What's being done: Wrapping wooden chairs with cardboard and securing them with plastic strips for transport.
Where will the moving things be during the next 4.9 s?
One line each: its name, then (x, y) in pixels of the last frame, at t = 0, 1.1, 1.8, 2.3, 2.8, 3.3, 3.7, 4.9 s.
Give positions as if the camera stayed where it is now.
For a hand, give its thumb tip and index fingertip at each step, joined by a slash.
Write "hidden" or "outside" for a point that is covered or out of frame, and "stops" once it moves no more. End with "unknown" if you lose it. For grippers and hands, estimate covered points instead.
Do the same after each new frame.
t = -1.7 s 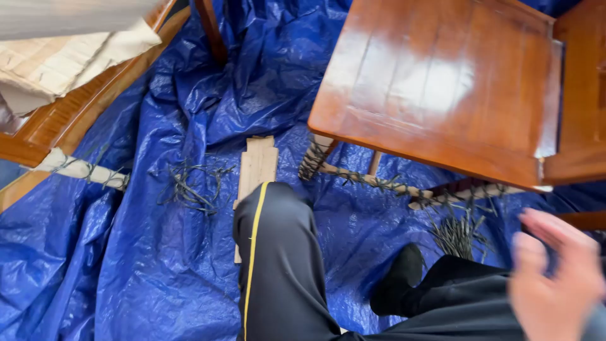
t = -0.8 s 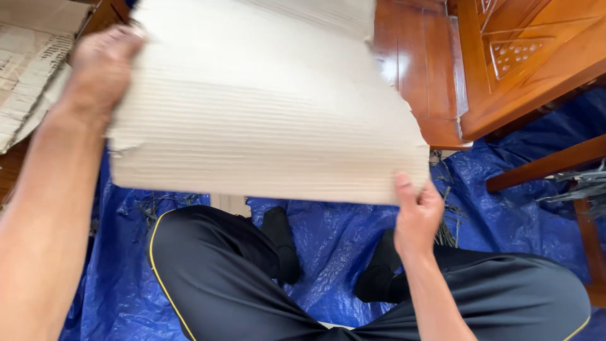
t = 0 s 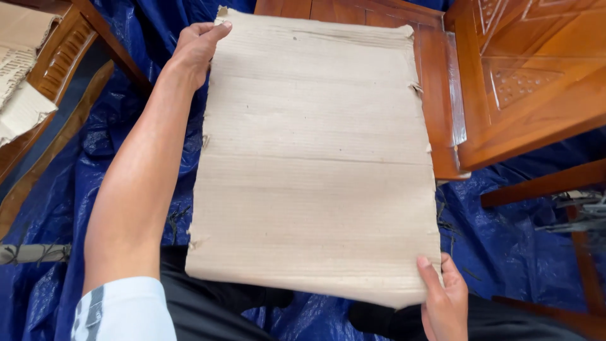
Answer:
flat cardboard sheet with curled edges: (314, 156) (344, 91) (344, 95) (329, 104) hidden hidden hidden hidden
left hand: (229, 25)/(222, 26) (240, 124)/(215, 85) (233, 121)/(219, 83) (221, 123)/(207, 89) (277, 184)/(264, 123) (278, 193)/(266, 127) (269, 172)/(240, 112) outside
right hand: (423, 258)/(421, 252) (423, 199)/(422, 199) (430, 199)/(423, 199) (427, 207)/(432, 205) outside (506, 329)/(514, 320) (523, 304)/(523, 300) unknown

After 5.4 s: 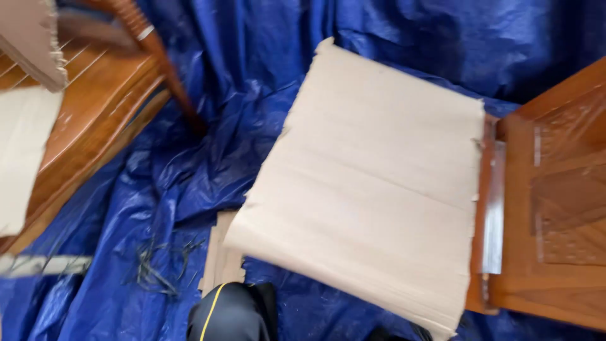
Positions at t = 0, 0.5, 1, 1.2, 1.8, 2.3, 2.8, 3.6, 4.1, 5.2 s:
large folded cardboard cover: (28, 38) outside hidden hidden hidden hidden hidden hidden hidden hidden

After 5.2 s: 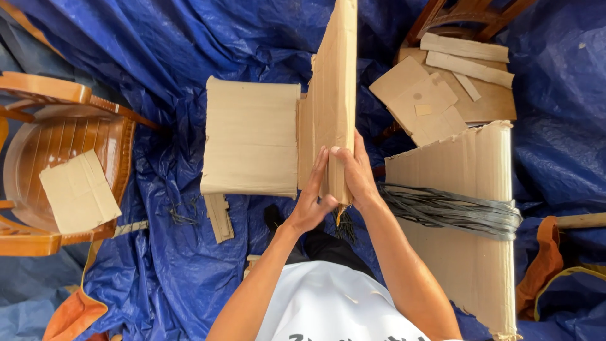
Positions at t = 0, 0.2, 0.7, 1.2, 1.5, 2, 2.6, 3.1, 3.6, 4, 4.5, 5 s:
large folded cardboard cover: (331, 104) (331, 113) (340, 116) (340, 119) (340, 117) (338, 114) (344, 107) (358, 91) stops
grey plastic strip: hidden hidden hidden hidden hidden hidden hidden hidden (531, 207) (578, 217) (364, 309) (337, 203)
left hand: (340, 203)/(323, 150) (319, 169)/(317, 150) (322, 149)/(322, 137) (319, 162)/(318, 142) (324, 197)/(316, 162) (324, 186)/(319, 153) (327, 187)/(318, 154) (345, 211)/(343, 197) (434, 208)/(441, 197) (493, 212)/(502, 190) (333, 323)/(327, 297) (332, 208)/(322, 201)
right hand: (336, 152)/(347, 125) (338, 154)/(348, 127) (340, 161)/(353, 134) (341, 156)/(355, 131) (339, 156)/(354, 131) (341, 154)/(355, 127) (340, 159)/(355, 135) (522, 223)/(522, 215) (540, 213)/(544, 213) (600, 235)/(605, 237) (409, 314)/(398, 303) (347, 209)/(345, 204)

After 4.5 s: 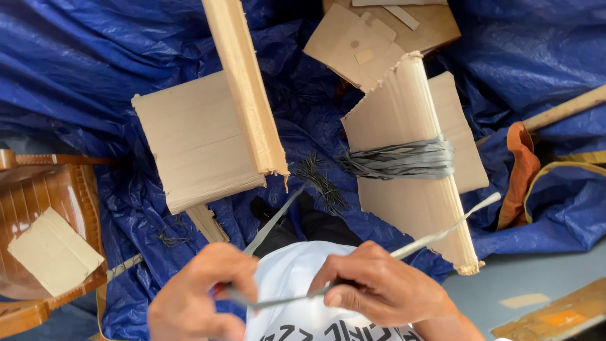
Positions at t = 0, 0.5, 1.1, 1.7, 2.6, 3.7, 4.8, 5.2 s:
grey plastic strip: (284, 301) (238, 200) outside (244, 5) (227, 58) (249, 68) (258, 74) (258, 73)
left hand: (252, 326)/(250, 299) (232, 208)/(226, 202) outside (238, 6)/(247, 22) (244, 121)/(255, 134) (279, 144)/(287, 154) (292, 144)/(306, 151) (294, 147)/(302, 162)
right hand: (326, 292)/(321, 282) (246, 204)/(247, 199) outside (277, 8)/(277, 18) (280, 113)/(280, 119) (310, 143)/(311, 149) (307, 184)/(307, 187) (311, 176)/(310, 176)

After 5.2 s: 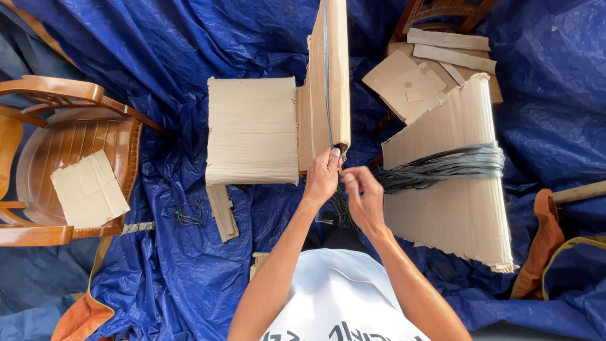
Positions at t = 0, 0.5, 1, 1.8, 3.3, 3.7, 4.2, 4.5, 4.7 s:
left hand: (337, 148)/(338, 164) (333, 149)/(333, 163) (327, 153)/(332, 168) (339, 171)/(334, 178) (336, 166)/(336, 158) (339, 156)/(335, 159) (335, 162)/(336, 161) (327, 163)/(324, 163) (323, 161)/(322, 161)
right hand: (346, 175)/(345, 174) (343, 160)/(342, 150) (345, 160)/(343, 155) (341, 165)/(334, 152) (342, 168)/(340, 161) (344, 165)/(345, 162) (338, 167)/(343, 166) stops

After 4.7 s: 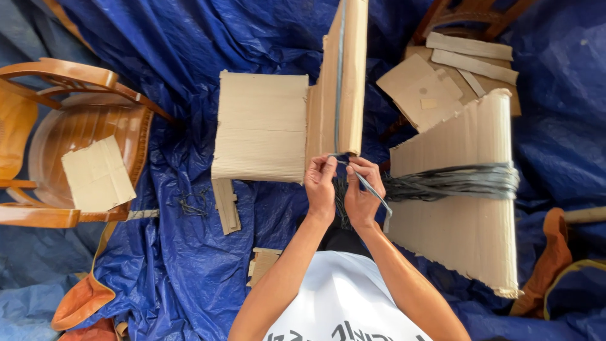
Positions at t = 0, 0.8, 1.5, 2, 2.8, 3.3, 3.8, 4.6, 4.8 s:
left hand: (334, 160)/(332, 161) (317, 147)/(322, 150) (309, 143)/(311, 147) (317, 138)/(320, 143) (325, 152)/(327, 156) (355, 176)/(352, 175) (341, 163)/(349, 155) (351, 166)/(349, 162) (356, 164)/(349, 164)
right hand: (351, 167)/(353, 168) (364, 164)/(360, 164) (373, 166)/(366, 167) (358, 171)/(356, 163) (363, 162)/(361, 160) (357, 168)/(354, 158) (352, 171)/(349, 163) (357, 165)/(361, 160) (359, 164)/(365, 162)

